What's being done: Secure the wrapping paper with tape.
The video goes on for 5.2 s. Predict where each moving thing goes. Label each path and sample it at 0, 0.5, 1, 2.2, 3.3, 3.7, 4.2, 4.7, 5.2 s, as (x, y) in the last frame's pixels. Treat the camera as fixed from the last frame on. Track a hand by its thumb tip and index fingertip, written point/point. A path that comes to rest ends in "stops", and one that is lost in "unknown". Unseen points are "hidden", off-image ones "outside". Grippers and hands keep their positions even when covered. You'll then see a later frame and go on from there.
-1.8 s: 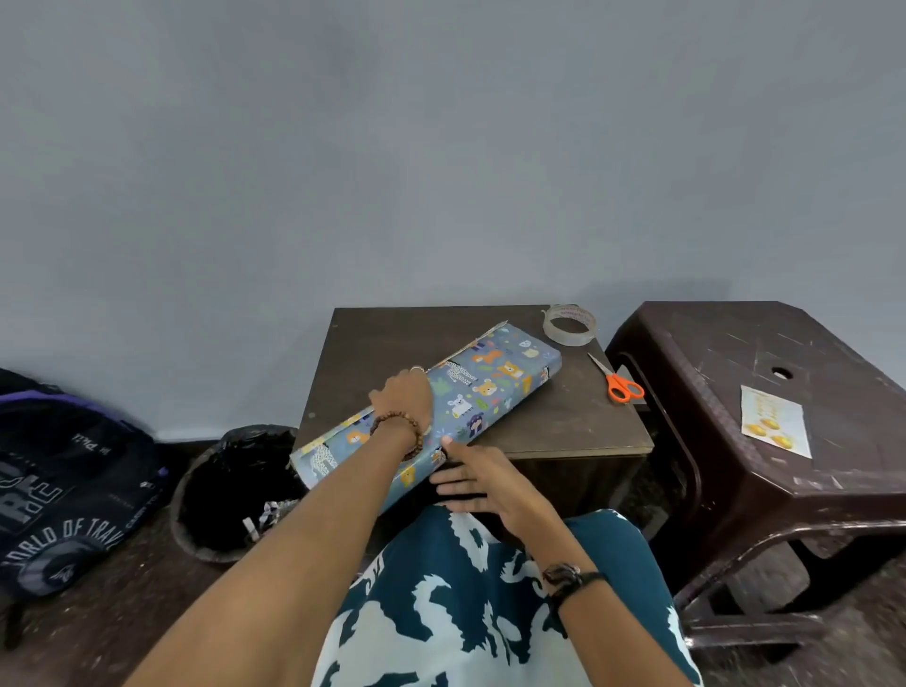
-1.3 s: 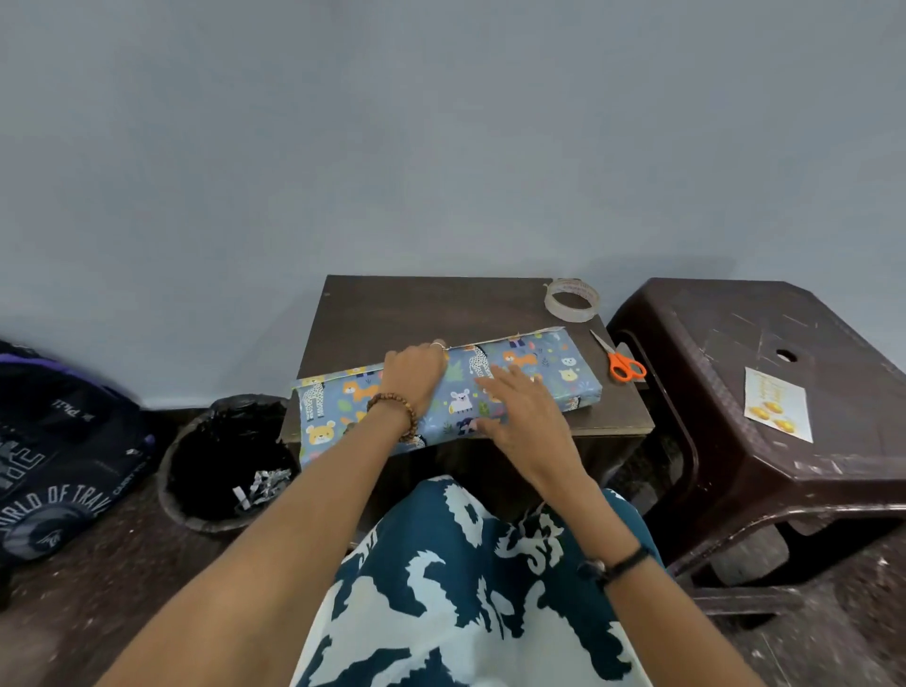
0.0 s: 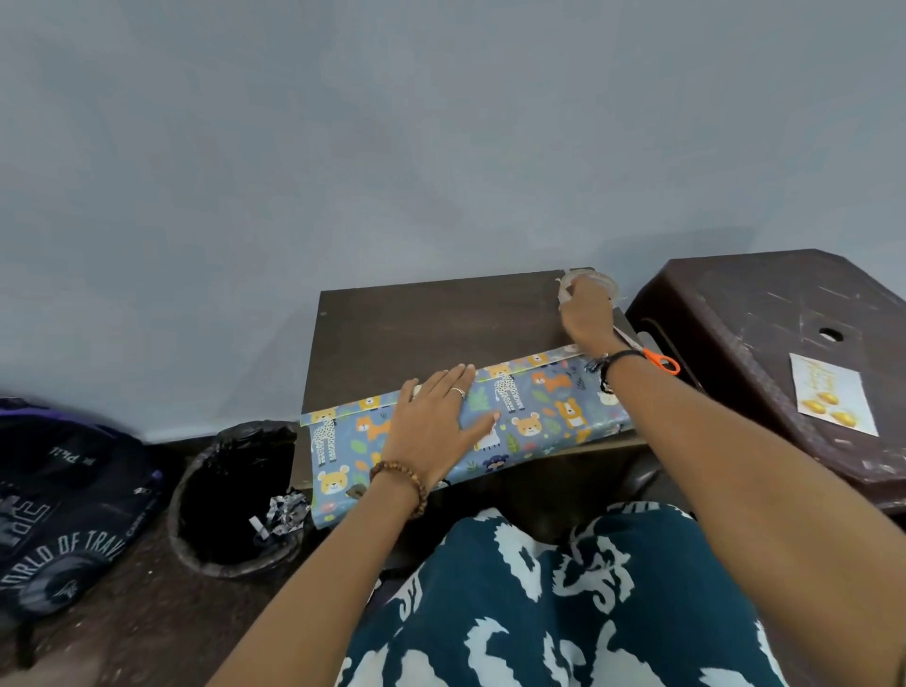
box wrapped in blue animal-print paper: (470, 425) (469, 424) (469, 423) (469, 425) (469, 424) (467, 423) (472, 427) (488, 422) (485, 425)
roll of clear tape: (587, 286) (558, 299) (556, 298) (559, 301) (557, 299) (563, 303) stops
left hand: (492, 405)/(470, 355) (493, 403)/(472, 356) (492, 401)/(471, 354) (492, 402)/(471, 355) (492, 400)/(471, 354) (493, 402)/(470, 355) (504, 461)/(490, 398) (515, 455)/(483, 375) (515, 466)/(466, 381)
right hand: (570, 302)/(568, 298) (557, 305)/(563, 306) (562, 294)/(563, 298) (547, 304)/(558, 315) (556, 298)/(553, 308) (479, 370)/(481, 340) (480, 366)/(457, 339) (491, 375)/(489, 350) (496, 371)/(495, 374)

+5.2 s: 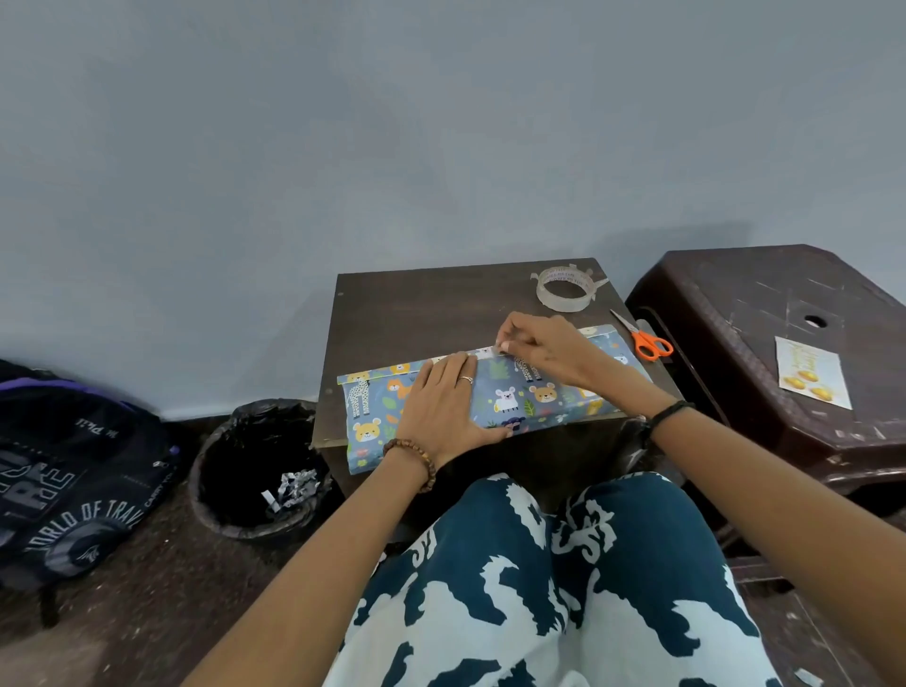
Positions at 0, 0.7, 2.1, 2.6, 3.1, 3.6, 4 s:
box wrapped in blue animal-print paper: (491, 392) (491, 393) (493, 391) (495, 391) (493, 393) (487, 366) (480, 351)
left hand: (519, 426)/(474, 354) (516, 426)/(479, 345) (511, 425)/(486, 361) (514, 426)/(486, 364) (512, 427)/(485, 361) (467, 377)/(442, 331) (490, 386)/(460, 360)
right hand: (503, 343)/(502, 346) (502, 338)/(506, 345) (515, 341)/(498, 349) (510, 337)/(500, 347) (505, 356)/(510, 334) (484, 401)/(506, 315) (513, 340)/(536, 313)

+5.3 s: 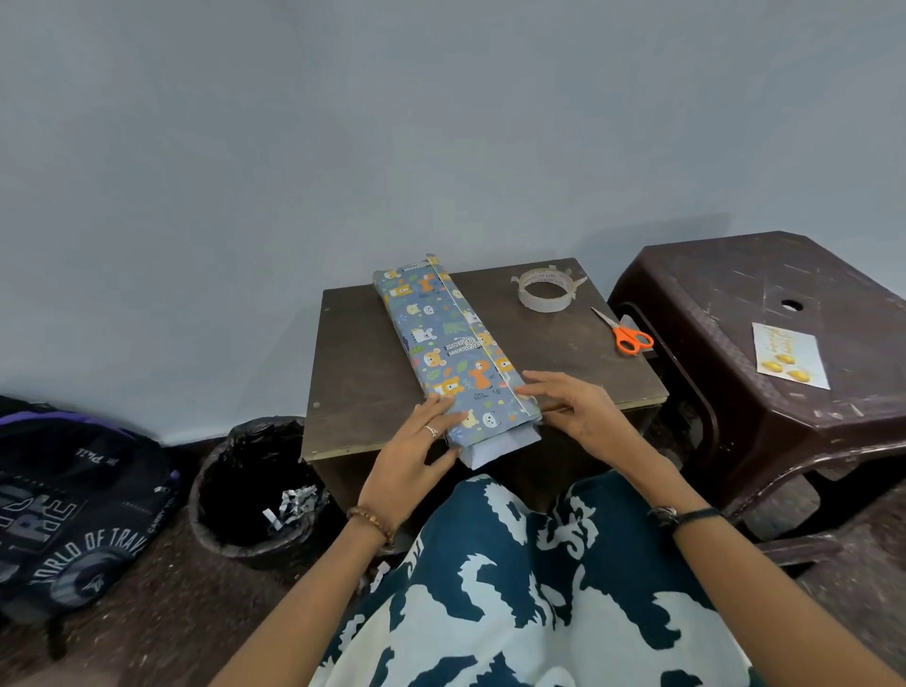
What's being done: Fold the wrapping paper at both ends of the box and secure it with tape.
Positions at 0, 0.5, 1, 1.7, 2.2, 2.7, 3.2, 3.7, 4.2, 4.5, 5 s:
box wrapped in blue animal-print paper: (449, 348) (448, 339) (446, 337) (443, 334) (440, 334) (441, 330) (439, 332) (438, 329) stops
left hand: (458, 442)/(463, 409) (448, 427)/(453, 415) (447, 422)/(454, 425) (447, 424)/(455, 419) (461, 449)/(449, 425) (452, 427)/(446, 431) (429, 424)/(431, 423) (483, 443)/(480, 399) (485, 406)/(477, 400) (479, 400)/(479, 395) (490, 401)/(486, 385)
right hand: (543, 417)/(515, 392) (529, 404)/(514, 391) (527, 398)/(520, 404) (517, 396)/(519, 378) (520, 394)/(512, 378) (524, 398)/(513, 398) (509, 407)/(510, 408) (512, 406)/(511, 409) (512, 401)/(511, 399) (512, 405)/(514, 398) (506, 402)/(507, 367)

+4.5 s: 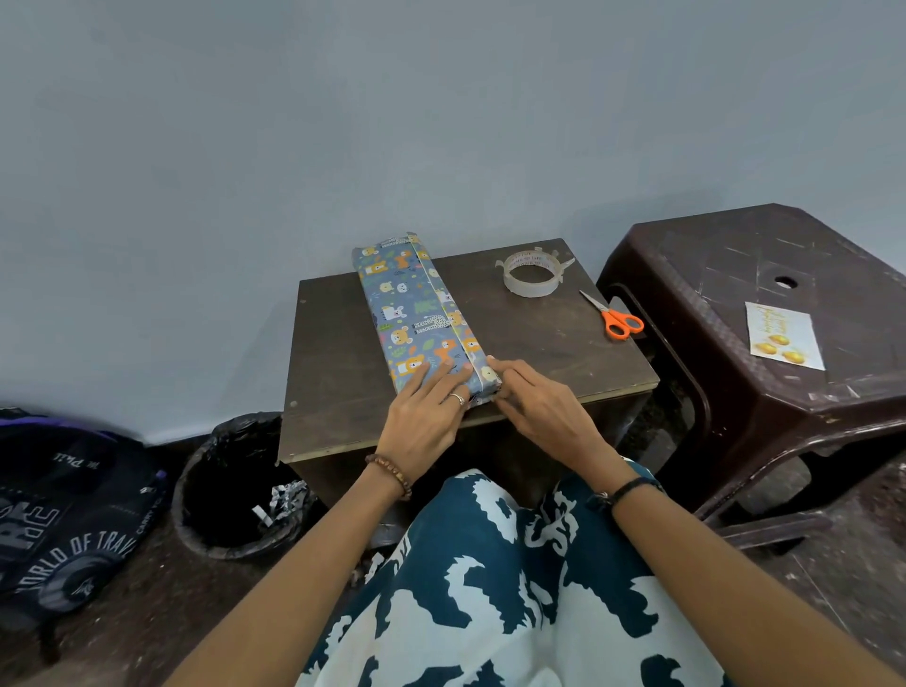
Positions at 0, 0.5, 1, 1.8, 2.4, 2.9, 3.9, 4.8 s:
roll of clear tape: (532, 272) (532, 272) (532, 272) (526, 286) (554, 320) stops
left hand: (463, 395)/(463, 389) (475, 396)/(470, 378) (481, 394)/(479, 382) stops
right hand: (498, 398)/(499, 392) (491, 396)/(491, 359) (509, 385)/(498, 352) (525, 301)/(525, 282) (555, 338)/(555, 343) (566, 356)/(560, 366) (495, 403)/(496, 397) (493, 390)/(493, 388)

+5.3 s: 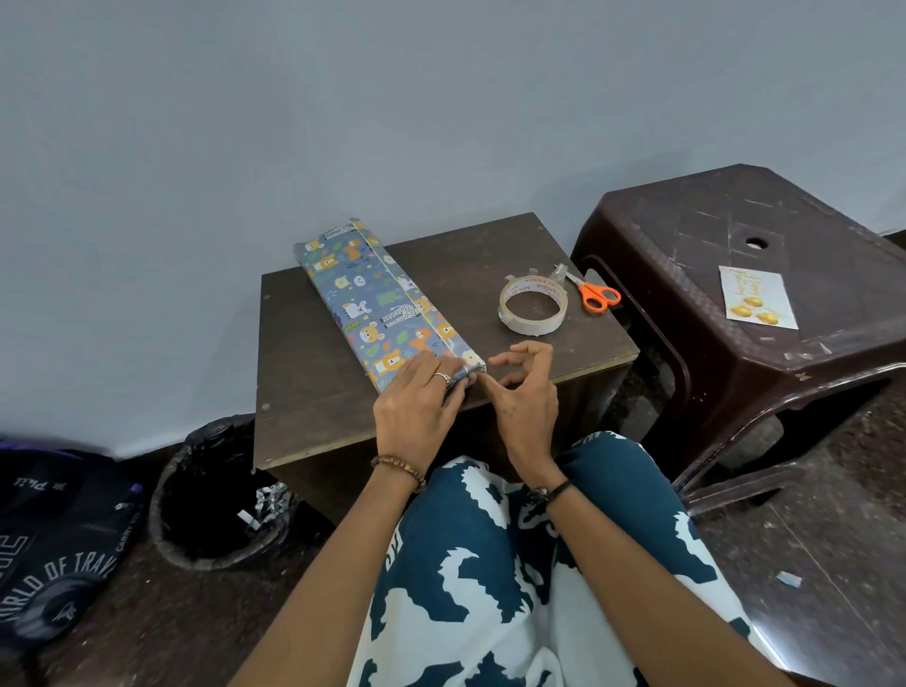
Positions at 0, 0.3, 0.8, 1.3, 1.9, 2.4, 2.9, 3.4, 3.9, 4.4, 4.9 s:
box wrapped in blue animal-print paper: (382, 307) (381, 308) (382, 308) (380, 307) (380, 306) (378, 309) (372, 314) (380, 300) (377, 284) (383, 238) (391, 234)
left hand: (465, 378)/(458, 366) (464, 381)/(458, 371) (473, 373)/(464, 373) (461, 366)/(458, 370) (460, 378)/(460, 369) (463, 404)/(452, 352) (409, 428)/(402, 412) (394, 402)/(391, 402) (367, 350)/(367, 350) (280, 74)/(285, 65) (294, 92)/(289, 82)
right hand: (471, 369)/(508, 352) (474, 366)/(503, 325) (516, 331)/(514, 317) (509, 311)/(507, 309) (514, 320)/(512, 322) (508, 348)/(505, 350) (453, 370)/(454, 367) (432, 418)/(432, 415) (416, 341)/(411, 341) (351, 53)/(335, 2) (339, 67)/outside

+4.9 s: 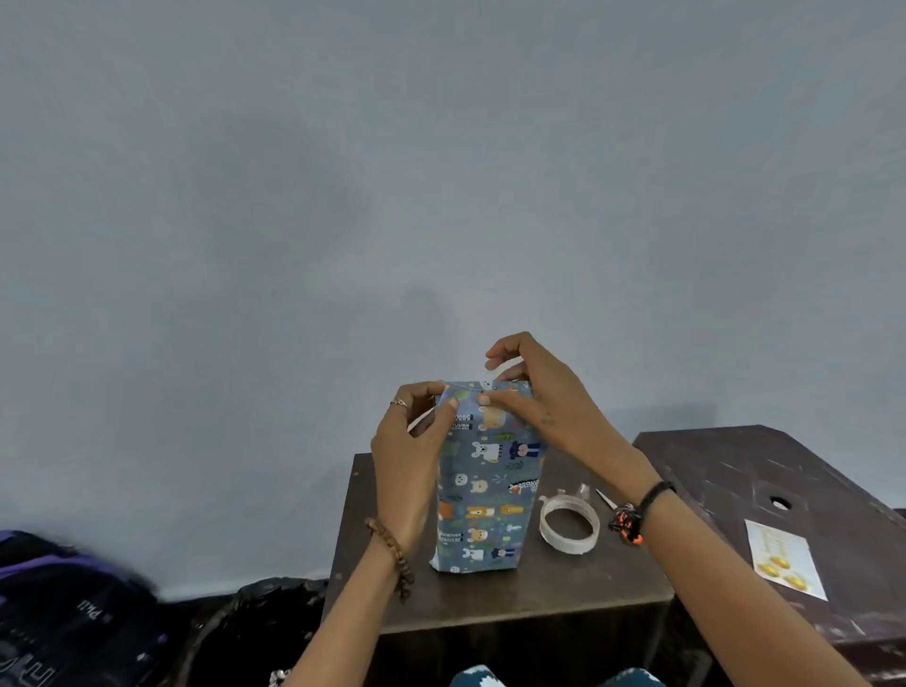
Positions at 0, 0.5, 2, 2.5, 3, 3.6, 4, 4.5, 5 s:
left hand: (449, 397)/(447, 391) (445, 391)/(438, 385) (452, 390)/(429, 388) (456, 393)/(427, 389) (449, 398)/(424, 392) (449, 401)/(423, 395) (445, 404)/(435, 396) (439, 400)/(446, 390) (435, 393)/(434, 375)
right hand: (474, 390)/(488, 353) (455, 357)/(452, 360) (449, 381)/(444, 389) (445, 382)/(424, 357) (437, 393)/(417, 363) (419, 377)/(419, 384) (437, 350)/(439, 364) (531, 376)/(528, 383) (492, 461)/(514, 374)

